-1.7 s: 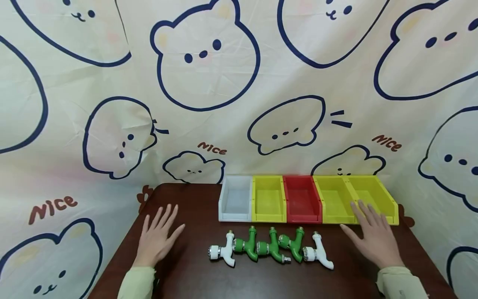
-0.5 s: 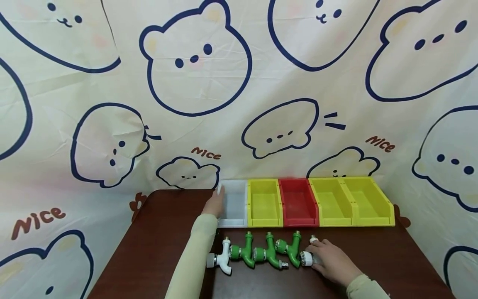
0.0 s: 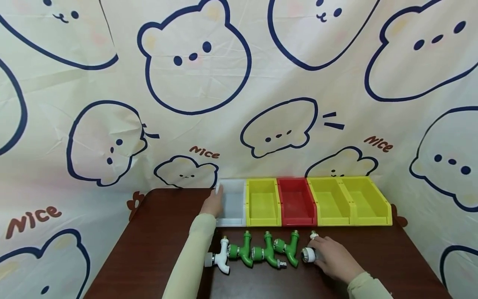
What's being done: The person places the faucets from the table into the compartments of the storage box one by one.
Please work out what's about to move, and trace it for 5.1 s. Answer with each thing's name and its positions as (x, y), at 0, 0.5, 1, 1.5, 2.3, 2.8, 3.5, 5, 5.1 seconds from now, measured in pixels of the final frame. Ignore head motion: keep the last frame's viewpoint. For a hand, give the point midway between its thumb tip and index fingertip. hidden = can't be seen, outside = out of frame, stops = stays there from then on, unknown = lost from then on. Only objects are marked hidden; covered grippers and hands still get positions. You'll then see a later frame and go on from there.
white plastic faucet: (312, 253) (321, 228) (334, 207) (344, 200) (351, 195) (352, 195) (362, 189) (363, 196) (363, 196)
right hand: (306, 257) (313, 232) (325, 210) (336, 202) (348, 188) (350, 187) (361, 181) (366, 190) (365, 190)

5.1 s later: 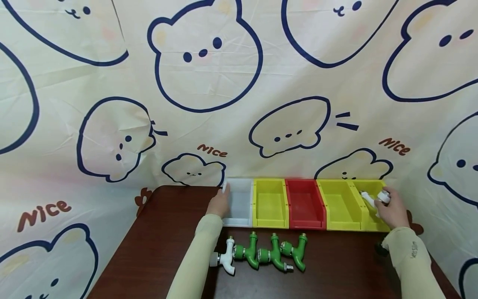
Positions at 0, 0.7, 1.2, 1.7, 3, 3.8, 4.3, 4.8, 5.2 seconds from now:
right hand: (378, 194) (377, 197) (373, 198) (372, 199) (367, 197) (365, 206) stops

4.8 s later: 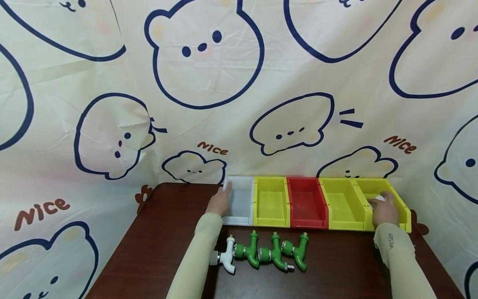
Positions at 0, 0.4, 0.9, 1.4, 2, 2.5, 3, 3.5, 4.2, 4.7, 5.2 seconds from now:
right hand: (370, 203) (370, 205) (369, 203) (367, 202) (366, 202) (366, 201) (372, 197) (347, 186) (286, 243) (285, 251) (286, 251)

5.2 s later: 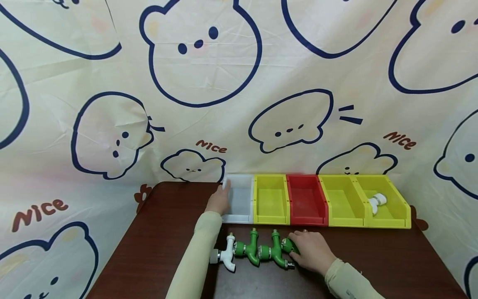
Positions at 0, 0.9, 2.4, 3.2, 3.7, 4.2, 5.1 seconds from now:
green plastic faucet: (294, 247) (302, 227) (317, 207) (343, 189) (338, 192) (337, 195) (335, 200)
right hand: (285, 249) (291, 226) (311, 197) (343, 177) (338, 182) (336, 186) (333, 190)

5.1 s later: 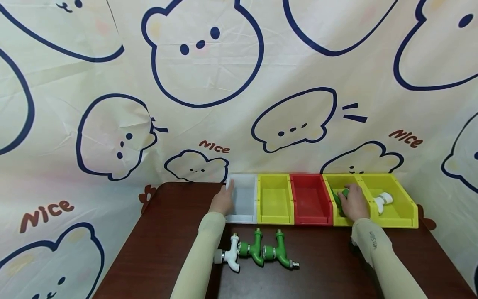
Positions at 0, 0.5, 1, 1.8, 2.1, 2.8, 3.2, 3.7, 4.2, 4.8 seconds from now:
right hand: (338, 189) (338, 189) (338, 190) (336, 192) (336, 192) (337, 192) (336, 191) (330, 184) (296, 198) (266, 238)

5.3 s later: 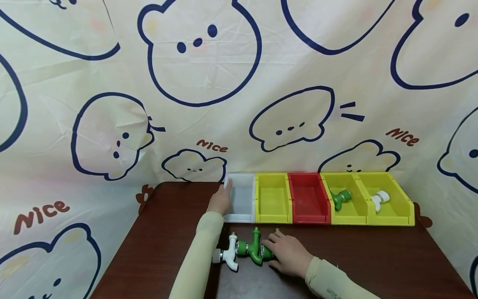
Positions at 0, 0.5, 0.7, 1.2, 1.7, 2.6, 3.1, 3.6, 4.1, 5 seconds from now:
green faucet with metal nozzle: (270, 251) (269, 252) (269, 252) (273, 244) (276, 224) (292, 209) (294, 203) (296, 204) (302, 198) (310, 190)
right hand: (260, 255) (261, 254) (262, 254) (263, 244) (266, 228) (285, 206) (291, 197) (292, 193) (295, 189) (305, 180)

